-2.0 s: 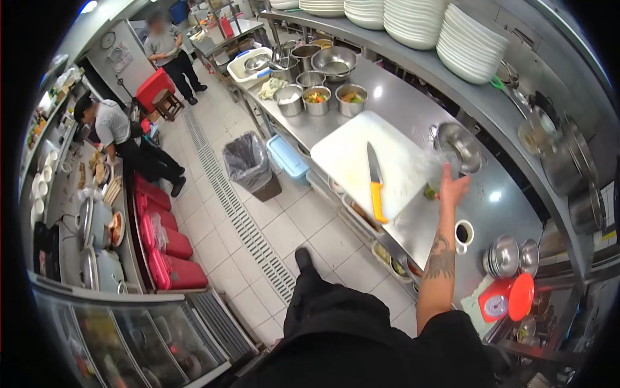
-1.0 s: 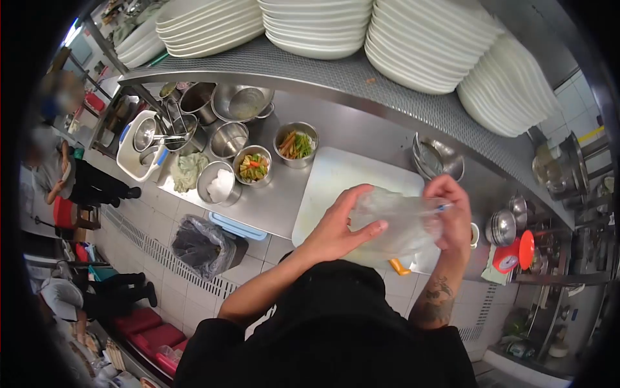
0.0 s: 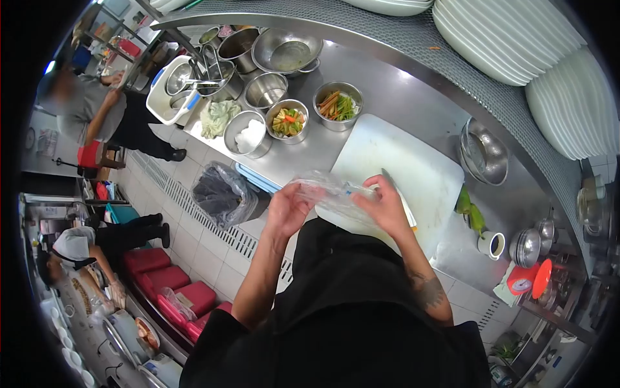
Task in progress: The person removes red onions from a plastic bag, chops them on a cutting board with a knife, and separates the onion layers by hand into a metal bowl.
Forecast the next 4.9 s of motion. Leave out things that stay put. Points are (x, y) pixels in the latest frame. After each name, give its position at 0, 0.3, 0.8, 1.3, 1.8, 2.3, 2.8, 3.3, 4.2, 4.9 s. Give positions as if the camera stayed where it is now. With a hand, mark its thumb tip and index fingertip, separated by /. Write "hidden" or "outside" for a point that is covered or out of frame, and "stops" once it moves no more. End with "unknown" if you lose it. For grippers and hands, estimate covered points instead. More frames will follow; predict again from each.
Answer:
clear plastic bag: (331, 197) (339, 190) (323, 189) (305, 168) (299, 171) (295, 170) (288, 172) stops
knife with yellow handle: (402, 201) (402, 201) (402, 201) (402, 201) (402, 201) (402, 201) (399, 206) (411, 209) (389, 218) (400, 210)
red onion: hidden hidden hidden hidden hidden hidden (277, 164) (367, 188) (370, 197) (376, 198)
left hand: (301, 183)/(314, 178) (305, 179)/(310, 175) (291, 167)/(295, 171) (285, 164)/(272, 159) (287, 171)/(294, 161) (291, 176)/(291, 169) (280, 170)/(276, 156) (367, 198)/(370, 179) (369, 206)/(370, 196) (376, 207)/(380, 192)
right hand: (365, 198)/(367, 195) (361, 176)/(357, 177) (340, 168)/(338, 179) (328, 152)/(333, 141) (321, 190)/(315, 185) (319, 213)/(313, 206) (410, 245)/(413, 236) (410, 238)/(419, 227) (399, 249)/(402, 244) (398, 230)/(403, 230)

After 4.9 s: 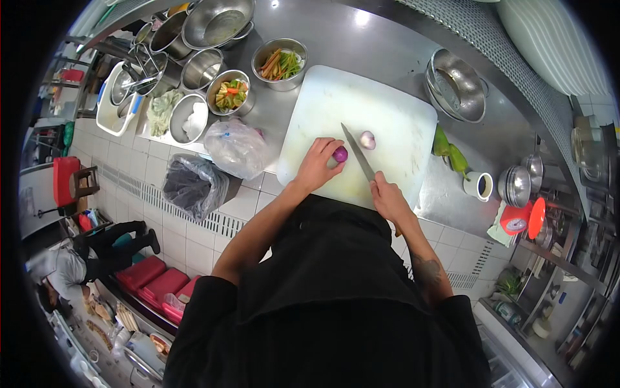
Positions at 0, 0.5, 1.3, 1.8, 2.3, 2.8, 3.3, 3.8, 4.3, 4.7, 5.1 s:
knife with yellow handle: (365, 165) (364, 177) (358, 184) (347, 178) (342, 186) (352, 175) (351, 198) (371, 177) (351, 182) (340, 170) (341, 182)
red onion: (340, 154) (340, 155) (332, 160) (331, 160) (331, 162) (333, 162) (366, 134) (329, 159) stops
left hand: (342, 163)/(342, 146) (337, 165)/(344, 150) (333, 169)/(330, 153) (331, 169)/(334, 158) (327, 172)/(326, 163) (329, 170)/(329, 162) (366, 140)/(364, 130) (329, 173)/(332, 164) (329, 170)/(331, 159) (329, 170)/(330, 159) (325, 169)/(327, 161)
right hand: (371, 185)/(377, 184) (376, 198)/(382, 198) (372, 205)/(378, 203) (363, 203)/(367, 201) (367, 213)/(371, 206) (368, 196)/(374, 194) (360, 205)/(360, 200) (374, 193)/(379, 193) (369, 204)/(374, 203) (358, 190)/(362, 189) (368, 210)/(371, 205)

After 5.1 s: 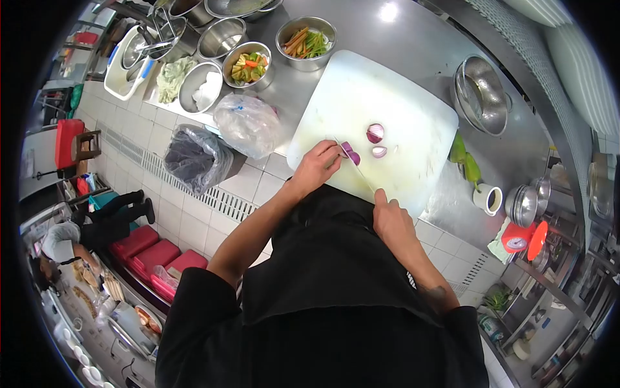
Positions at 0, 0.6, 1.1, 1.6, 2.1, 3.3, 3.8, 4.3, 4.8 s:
clear plastic bag: (247, 125) (247, 125) (258, 115) (233, 131) (281, 97) (253, 119) stops
knife with yellow handle: (362, 177) (374, 163) (353, 171) (367, 161) (380, 148) (368, 150) (379, 148) (385, 150) (374, 159)
red onion: (349, 152) (390, 126) stops
red onion: hidden hidden hidden hidden (274, 84) (351, 139) (355, 144) (361, 138) (355, 147)
left hand: (340, 159)/(343, 150) (285, 145)/(285, 136) (254, 115)/(249, 108) (231, 123)/(227, 123) (282, 91)/(266, 86) (342, 142)/(339, 138) (325, 139)/(320, 122) (357, 148)/(361, 131) (351, 155)/(356, 142)
right hand: (379, 207)/(383, 203) (383, 188)/(388, 185) (368, 191)/(373, 189) (378, 185)/(384, 189) (388, 172)/(391, 173) (376, 173)/(377, 179) (385, 173)/(386, 178) (389, 175)/(392, 177) (385, 186)/(389, 184)

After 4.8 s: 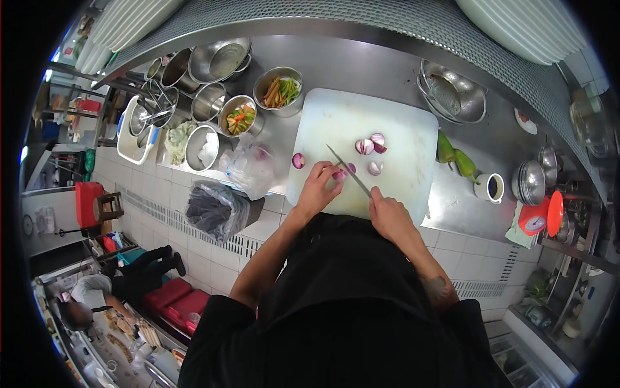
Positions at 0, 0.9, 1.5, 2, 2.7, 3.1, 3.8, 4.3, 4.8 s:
knife with yellow handle: (357, 180) (348, 178) (362, 180) (359, 186) (361, 191) (367, 189) (365, 194) (356, 190) (359, 195)
left hand: (339, 182)/(339, 169) (337, 181)/(338, 170) (333, 184)/(337, 169) (336, 184)/(338, 173) (345, 190)/(345, 179) (342, 189)/(346, 178) (342, 186)/(345, 178) (340, 187)/(342, 178) (340, 188)/(341, 181)
right hand: (373, 202)/(377, 200) (363, 200)/(364, 192) (374, 201)/(381, 200) (374, 208)/(380, 206) (375, 213)/(382, 211) (380, 212)/(386, 209) (380, 216)/(386, 214) (370, 211)/(375, 207) (379, 223)/(381, 218)

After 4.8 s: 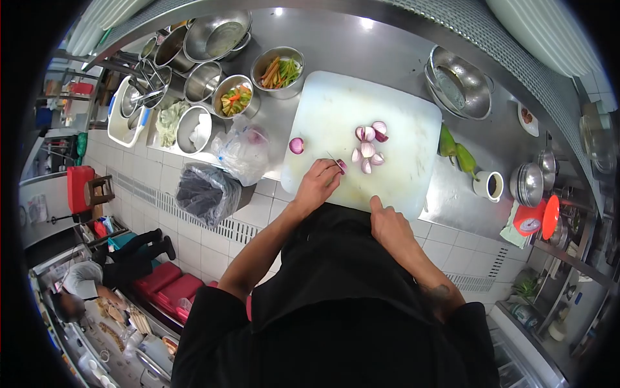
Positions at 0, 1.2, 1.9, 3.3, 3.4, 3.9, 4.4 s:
knife with yellow handle: (358, 184) (392, 174) (374, 201) (357, 184) (357, 183) (357, 171) (350, 188)
red onion: (340, 167) (348, 152) (350, 153) (329, 159) (328, 159) (327, 165) (355, 155)
left hand: (338, 176)/(340, 169) (332, 158)/(330, 148) (346, 154)/(350, 138) (331, 163)/(325, 163) (330, 164)/(324, 162) (330, 169)/(325, 164) (302, 157)/(301, 137)
right hand: (378, 215)/(380, 209) (399, 211)/(410, 198) (389, 226)/(397, 212) (373, 210)/(377, 206) (373, 211)/(376, 207) (369, 193)/(373, 191) (368, 207)/(372, 204)

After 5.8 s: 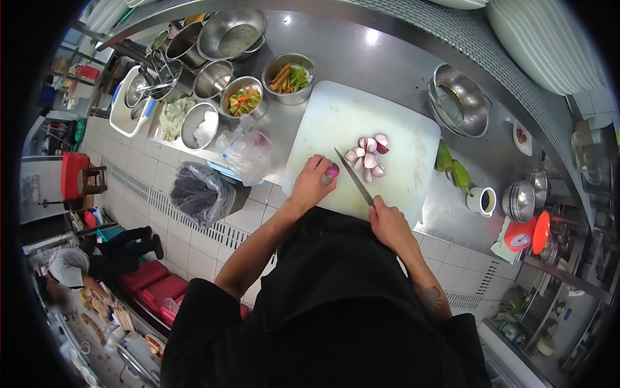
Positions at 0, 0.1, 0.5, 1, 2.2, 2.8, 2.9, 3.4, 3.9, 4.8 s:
knife with yellow handle: (360, 186) (361, 187) (355, 191) (350, 185) (356, 192) (373, 189) (378, 189) (370, 201) (366, 196) (371, 214)
red onion: (331, 172) (333, 172) (336, 170) (337, 169) (336, 172) (351, 165) (352, 163) (344, 175) (341, 178) (345, 181)
left hand: (332, 177)/(329, 165) (332, 180)/(331, 168) (334, 179)/(335, 170) (334, 178)/(335, 170) (336, 181)/(338, 174) (339, 173)/(343, 163) (348, 172)/(353, 162) (346, 179)/(345, 174) (343, 179)/(344, 174) (335, 208)/(345, 193)
right hand: (371, 209)/(377, 208) (372, 209)/(378, 208) (370, 216)/(375, 213) (363, 209)/(366, 205) (370, 215)/(376, 214) (381, 217)/(386, 214) (387, 218)/(393, 216) (383, 226)/(387, 223) (376, 218)/(380, 215) (390, 229)/(395, 216)

